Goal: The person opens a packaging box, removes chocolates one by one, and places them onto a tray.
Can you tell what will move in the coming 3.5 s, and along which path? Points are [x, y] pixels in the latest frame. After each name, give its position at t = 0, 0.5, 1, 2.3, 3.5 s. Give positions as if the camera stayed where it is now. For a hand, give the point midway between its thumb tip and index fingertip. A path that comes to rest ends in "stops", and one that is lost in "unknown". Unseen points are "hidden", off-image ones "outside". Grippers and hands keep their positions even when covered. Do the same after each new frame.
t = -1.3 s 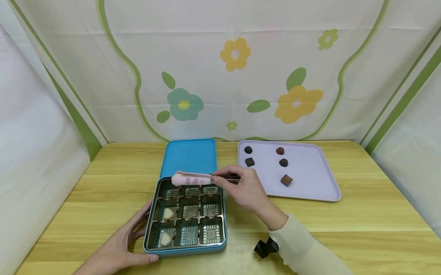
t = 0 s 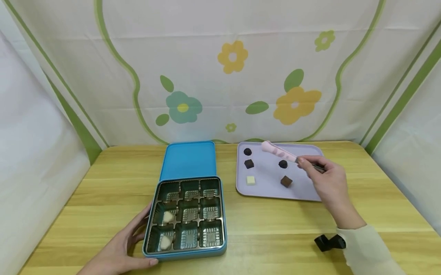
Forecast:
pink-tipped tongs: [292, 157] [324, 159] [327, 163] [331, 163] [281, 160]
right hand: [300, 160] [333, 162] [334, 166] [339, 166] [288, 163]

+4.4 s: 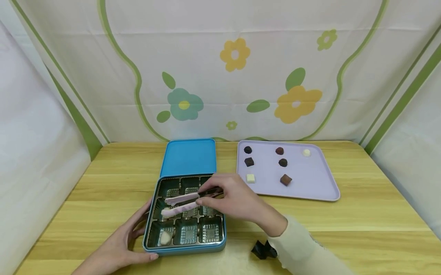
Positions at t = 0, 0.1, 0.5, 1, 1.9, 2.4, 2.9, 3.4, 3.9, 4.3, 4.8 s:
pink-tipped tongs: [194, 200] [189, 202] [184, 201] [178, 203] [192, 201] [227, 189] [271, 179] [287, 173] [306, 165] [320, 163] [333, 165]
heart-shaped white chocolate: [167, 212] [167, 212] [167, 212] [167, 212] [163, 207] [193, 191] [237, 173] [255, 163] [273, 155] [289, 152] [303, 155]
right hand: [197, 201] [191, 202] [183, 201] [176, 204] [198, 200] [237, 189] [281, 181] [297, 174] [315, 168] [329, 166] [342, 169]

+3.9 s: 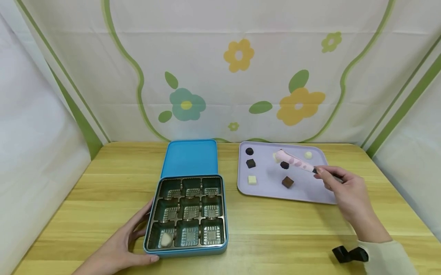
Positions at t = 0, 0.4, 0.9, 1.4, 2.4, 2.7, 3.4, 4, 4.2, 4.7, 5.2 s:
pink-tipped tongs: [309, 167] [323, 166] [336, 168] [338, 172] [341, 172] [338, 170] [305, 171] [269, 181] [252, 186] [218, 200] [197, 222]
heart-shaped white chocolate: [276, 157] [293, 155] [307, 158] [309, 165] [313, 169] stops
right hand: [318, 171] [332, 169] [345, 172] [347, 174] [351, 174] [348, 171] [313, 174] [276, 183] [258, 188] [223, 201] [198, 222]

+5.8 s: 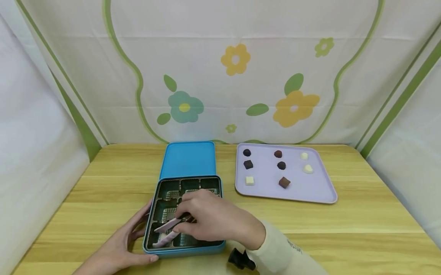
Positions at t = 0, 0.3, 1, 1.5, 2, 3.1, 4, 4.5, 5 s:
pink-tipped tongs: [176, 228] [179, 223] [176, 230] [179, 226] [176, 228] [178, 223] [190, 217] [209, 211] [236, 202]
shell-shaped white chocolate: [163, 238] [163, 238] [163, 238] [163, 238] [163, 238] hidden [161, 236] [175, 227] [200, 213]
right hand: [174, 228] [179, 224] [173, 230] [179, 226] [175, 230] [179, 223] [194, 214] [216, 209] [244, 201]

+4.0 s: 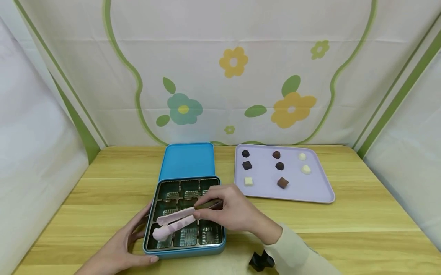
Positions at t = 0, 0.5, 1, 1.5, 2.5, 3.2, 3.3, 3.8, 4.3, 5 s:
pink-tipped tongs: [189, 217] [208, 211] [235, 202] [270, 188] [333, 177] [340, 183] [340, 183] [339, 184] [341, 179] [296, 206]
shell-shaped white chocolate: [161, 236] [175, 228] [200, 213] [235, 190] [300, 174] [309, 185] stops
right hand: [193, 214] [215, 209] [242, 201] [278, 189] [342, 179] [347, 184] [346, 184] [345, 184] [348, 180] [303, 206]

